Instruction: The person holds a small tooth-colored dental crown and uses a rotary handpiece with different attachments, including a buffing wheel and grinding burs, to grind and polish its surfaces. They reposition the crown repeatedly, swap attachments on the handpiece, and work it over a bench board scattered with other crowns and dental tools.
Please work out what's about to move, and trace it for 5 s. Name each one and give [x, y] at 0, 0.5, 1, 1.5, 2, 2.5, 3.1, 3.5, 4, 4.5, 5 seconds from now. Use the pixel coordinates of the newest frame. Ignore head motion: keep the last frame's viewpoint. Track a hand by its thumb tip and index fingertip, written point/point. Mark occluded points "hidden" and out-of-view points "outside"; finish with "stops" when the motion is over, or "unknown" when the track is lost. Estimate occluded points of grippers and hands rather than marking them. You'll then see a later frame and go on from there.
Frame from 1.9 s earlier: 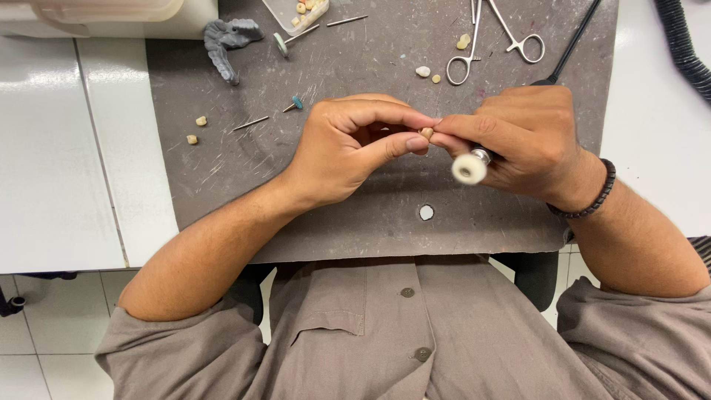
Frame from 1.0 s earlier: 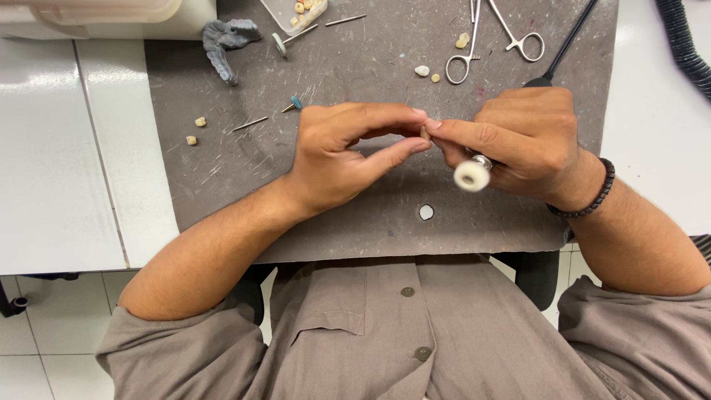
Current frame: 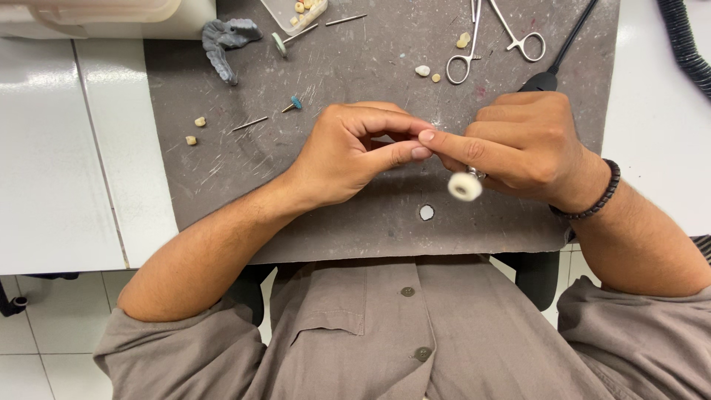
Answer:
black rotary handpiece with buffing wheel: [483, 162] [491, 135] [471, 141] [469, 146] [470, 140] [479, 134] [492, 142] [471, 151] [486, 146] [487, 157] [478, 142]
beige dental crown: [428, 138] [429, 141] [431, 147] [429, 148] [430, 147] [430, 147] [432, 148] [432, 149] [432, 151] [432, 155] [431, 159]
left hand: [422, 151]/[435, 134] [428, 156]/[432, 126] [421, 163]/[432, 133] [424, 164]/[432, 133] [429, 166]/[434, 134] [428, 165]/[431, 134] [426, 161]/[442, 134] [427, 172]/[440, 148] [429, 161]/[436, 136] [415, 154]/[435, 131] [427, 174]/[433, 146]
right hand: [435, 154]/[422, 132] [431, 176]/[485, 135] [417, 169]/[478, 144] [410, 172]/[478, 147] [416, 166]/[483, 144] [423, 162]/[496, 136] [427, 175]/[496, 141] [417, 186]/[491, 151] [421, 177]/[483, 141] [429, 160]/[441, 138] [413, 188]/[479, 143]

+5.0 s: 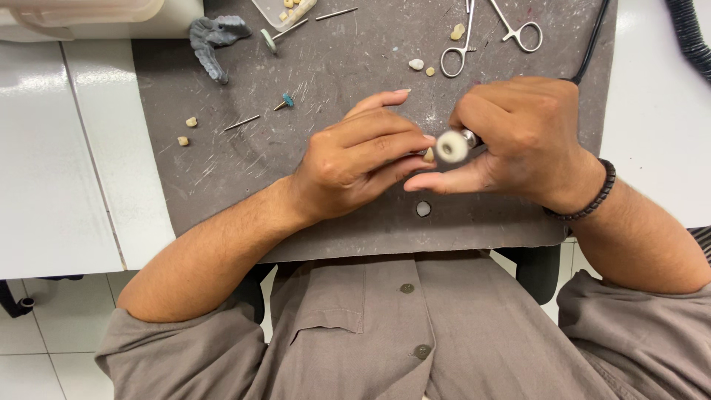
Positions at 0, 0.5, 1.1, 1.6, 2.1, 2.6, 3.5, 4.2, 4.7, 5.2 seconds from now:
black rotary handpiece with buffing wheel: [477, 137] [469, 142] [469, 146] [469, 140] [502, 17] [533, 14] outside outside outside outside
beige dental crown: [429, 154] [430, 159] [430, 162] [427, 141] [424, 120] hidden hidden hidden outside outside
left hand: [425, 170]/[430, 141] [427, 173]/[430, 146] [427, 175]/[431, 151] [418, 148]/[427, 129] [411, 112]/[407, 96] [411, 121]/[417, 109] [394, 65]/[392, 56] outside outside outside
right hand: [411, 184]/[477, 138] [411, 181]/[479, 143] [411, 180]/[487, 145] [413, 173]/[469, 137] [485, 29]/[496, 27] outside outside outside outside outside

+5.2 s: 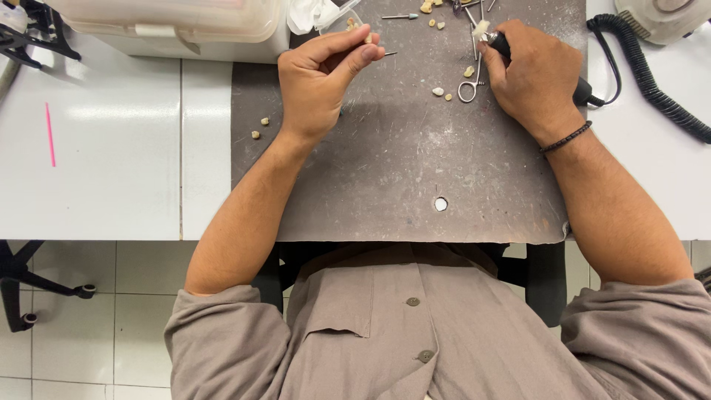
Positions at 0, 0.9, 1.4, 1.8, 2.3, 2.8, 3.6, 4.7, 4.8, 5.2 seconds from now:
black rotary handpiece with buffing wheel: [531, 64] [530, 65] [530, 66] [532, 68] [526, 58] [522, 70] [543, 85] stops
beige dental crown: [368, 38] [370, 43] [371, 45] [329, 77] [270, 123] stops
left hand: [370, 50]/[370, 30] [370, 54]/outside [369, 52]/outside [282, 90]/[282, 78] [238, 112]/[245, 100] [264, 150]/[255, 148] [400, 188]/[456, 6] [501, 93]/[424, 124] [526, 105]/[438, 143] [517, 123]/[444, 124]
right hand: [486, 48]/[501, 47] [483, 51]/[501, 52] [484, 52]/[502, 52] [492, 59]/[504, 56] [509, 65]/[511, 56] [489, 76]/[500, 51] [396, 291]/[358, 157] unknown

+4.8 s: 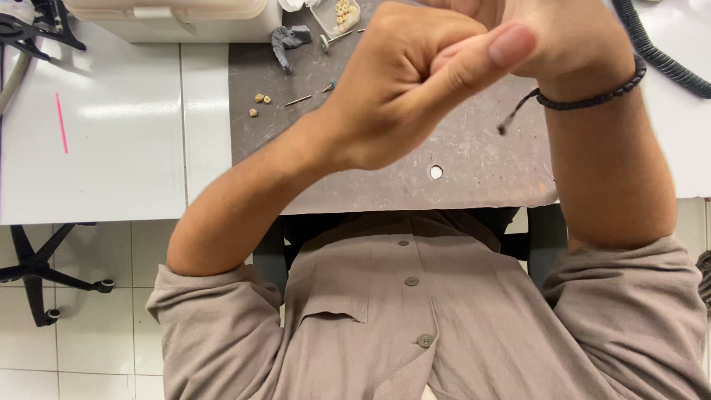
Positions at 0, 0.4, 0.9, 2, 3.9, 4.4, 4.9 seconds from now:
left hand: [511, 59]/[431, 110] [508, 86]/[438, 93] [389, 218]/[522, 84] [416, 357]/[536, 250] [364, 46]/[341, 21] [410, 130]/[367, 19] [391, 62]/[382, 58]

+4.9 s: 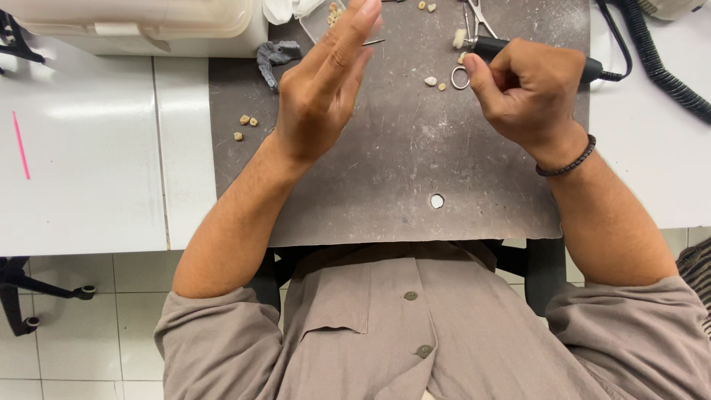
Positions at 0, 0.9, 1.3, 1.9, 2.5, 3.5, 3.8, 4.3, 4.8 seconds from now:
white dental crown: [430, 81] [430, 81] [430, 81] [455, 65] [426, 100] [418, 106] [415, 105] [418, 109] [401, 94]
left hand: [386, 74]/[376, 71] [390, 78]/[388, 67] [390, 82]/[389, 75] [399, 95]/[400, 80] [405, 115]/[422, 97] [408, 109]/[418, 97] [410, 113]/[413, 100] [416, 122]/[416, 104] [403, 100]/[395, 95]
right hand: [472, 62]/[498, 79] [428, 91]/[421, 75] [434, 94]/[430, 67] [455, 74]/[459, 57] [435, 106]/[430, 96] [430, 108]/[435, 93] [426, 111]/[434, 93] [430, 112]/[439, 94] [500, 68]/[513, 39]

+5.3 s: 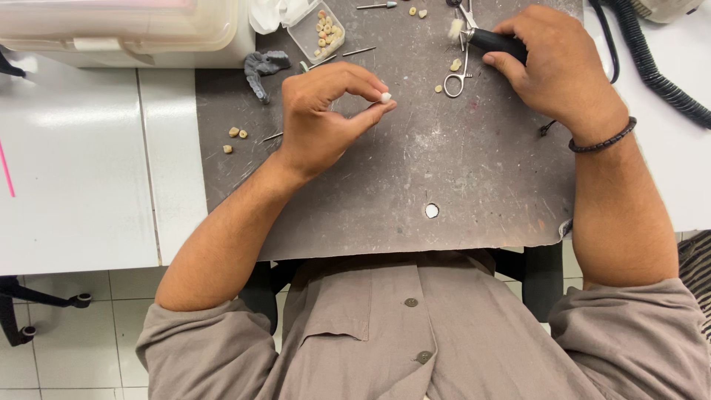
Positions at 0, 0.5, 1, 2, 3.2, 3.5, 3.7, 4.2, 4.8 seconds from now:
black rotary handpiece with buffing wheel: [513, 47] [513, 39] [497, 56] [483, 115] [512, 78] [499, 95] [472, 140] [480, 153] [473, 152]
white dental crown: [386, 98] [387, 90] [395, 99] [416, 139] [410, 113] [406, 114] [417, 126] [421, 132] [423, 136]
left hand: [387, 100]/[378, 100] [390, 99]/[387, 86] [398, 108]/[395, 94] [414, 145]/[411, 134] [407, 123]/[411, 106] [404, 121]/[406, 109] [412, 133]/[414, 119] [418, 141]/[418, 127] [414, 145]/[423, 105]
right hand: [492, 60]/[506, 42] [498, 53]/[508, 34] [478, 67]/[486, 41] [405, 163]/[460, 133] [462, 89]/[509, 94] [450, 99]/[476, 91] [423, 132]/[427, 114] [431, 144]/[431, 134] [422, 157]/[449, 142]

